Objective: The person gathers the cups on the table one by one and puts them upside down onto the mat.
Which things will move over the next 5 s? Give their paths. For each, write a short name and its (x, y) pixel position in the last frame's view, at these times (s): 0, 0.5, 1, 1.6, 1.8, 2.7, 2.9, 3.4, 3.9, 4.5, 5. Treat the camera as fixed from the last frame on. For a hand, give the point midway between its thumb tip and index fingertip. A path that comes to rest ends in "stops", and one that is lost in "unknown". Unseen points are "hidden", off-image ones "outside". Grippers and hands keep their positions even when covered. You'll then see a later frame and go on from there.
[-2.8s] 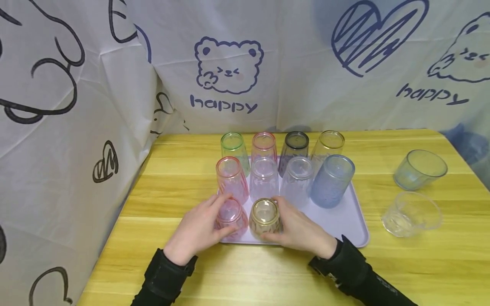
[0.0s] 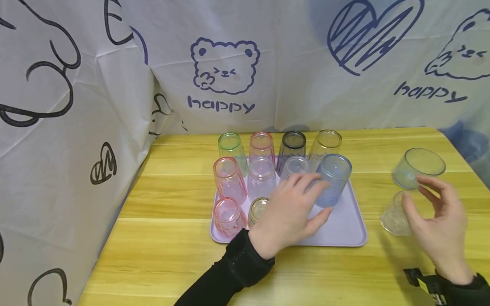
clear faceted glass: (403, 214) (403, 214) (403, 214) (409, 213) (409, 213) (412, 213) (417, 210) (406, 202) (374, 189) (343, 173) (339, 162)
left hand: (324, 194) (353, 197) (361, 198) (366, 203) (366, 205) (363, 206) (359, 204) (342, 191) (324, 176) (301, 159) (302, 161)
right hand: (401, 184) (420, 186) (410, 189) (403, 195) (401, 197) (396, 201) (403, 197) (393, 192) (371, 183) (348, 164) (339, 153)

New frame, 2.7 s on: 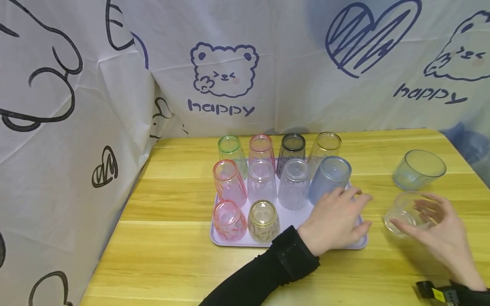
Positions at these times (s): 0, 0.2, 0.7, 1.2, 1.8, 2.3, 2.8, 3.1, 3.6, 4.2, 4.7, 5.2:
clear faceted glass: (412, 215) (416, 211) (405, 204) (373, 191) (341, 175) (337, 164) (335, 166) (331, 169) (319, 172) (311, 174) (311, 181) (309, 183)
left hand: (363, 208) (359, 206) (342, 193) (323, 178) (300, 161) (300, 163) (309, 172) (313, 175) (311, 174) (302, 169) (305, 171) (306, 171)
right hand: (397, 203) (403, 198) (393, 194) (371, 185) (347, 166) (337, 155) (332, 159) (330, 160) (320, 163) (314, 171) (301, 182) (301, 183)

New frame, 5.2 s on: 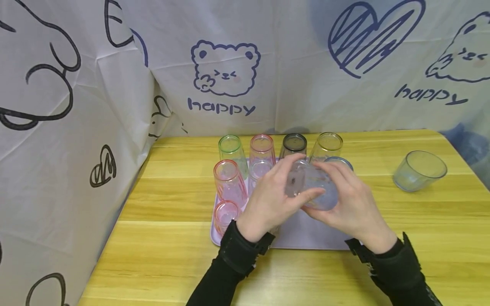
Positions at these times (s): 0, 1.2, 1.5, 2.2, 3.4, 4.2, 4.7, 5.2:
clear faceted glass: (312, 184) (324, 189) (336, 197) (337, 217) (322, 223) (313, 224) (298, 224) (298, 223)
left hand: (308, 172) (295, 174) (289, 187) (289, 209) (288, 217) (274, 214) (263, 214) (264, 213)
right hand: (303, 184) (315, 191) (325, 196) (324, 209) (313, 215) (311, 218) (303, 220) (303, 219)

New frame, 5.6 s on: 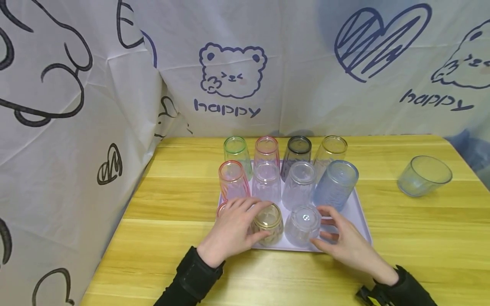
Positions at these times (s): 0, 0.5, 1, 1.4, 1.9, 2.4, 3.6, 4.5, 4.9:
left hand: (268, 215) (269, 214) (278, 207) (295, 202) (319, 200) (337, 203) (348, 205) (351, 206) (353, 206)
right hand: (308, 221) (321, 219) (343, 214) (364, 204) (392, 193) (411, 185) (405, 176) (425, 164) (424, 163)

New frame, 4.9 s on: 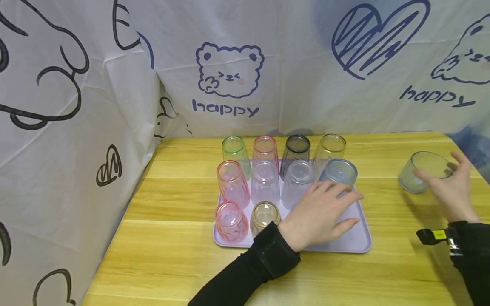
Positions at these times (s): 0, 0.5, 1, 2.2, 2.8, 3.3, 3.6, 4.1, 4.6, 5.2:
blue translucent tumbler: (424, 173) (417, 174) (417, 174) (413, 175) (415, 172) (391, 162) (362, 159) (333, 158) (328, 163) (320, 166)
left hand: (351, 205) (357, 205) (381, 199) (379, 185) (360, 179) (328, 170) (313, 164) (302, 164) (308, 172) (310, 171)
right hand: (425, 161) (419, 167) (424, 163) (403, 164) (404, 164) (387, 155) (367, 150) (345, 143) (338, 147) (329, 150)

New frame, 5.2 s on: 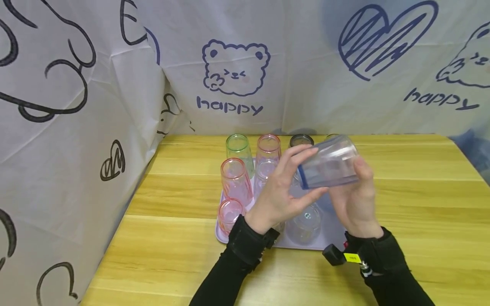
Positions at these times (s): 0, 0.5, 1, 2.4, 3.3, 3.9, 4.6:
blue translucent tumbler: (329, 164) (326, 165) (323, 170) (326, 180) (330, 175) (343, 190) (344, 214)
left hand: (316, 170) (314, 170) (310, 170) (302, 158) (303, 159) (284, 175) (259, 195)
right hand: (335, 150) (331, 149) (332, 149) (319, 169) (326, 161) (340, 178) (338, 201)

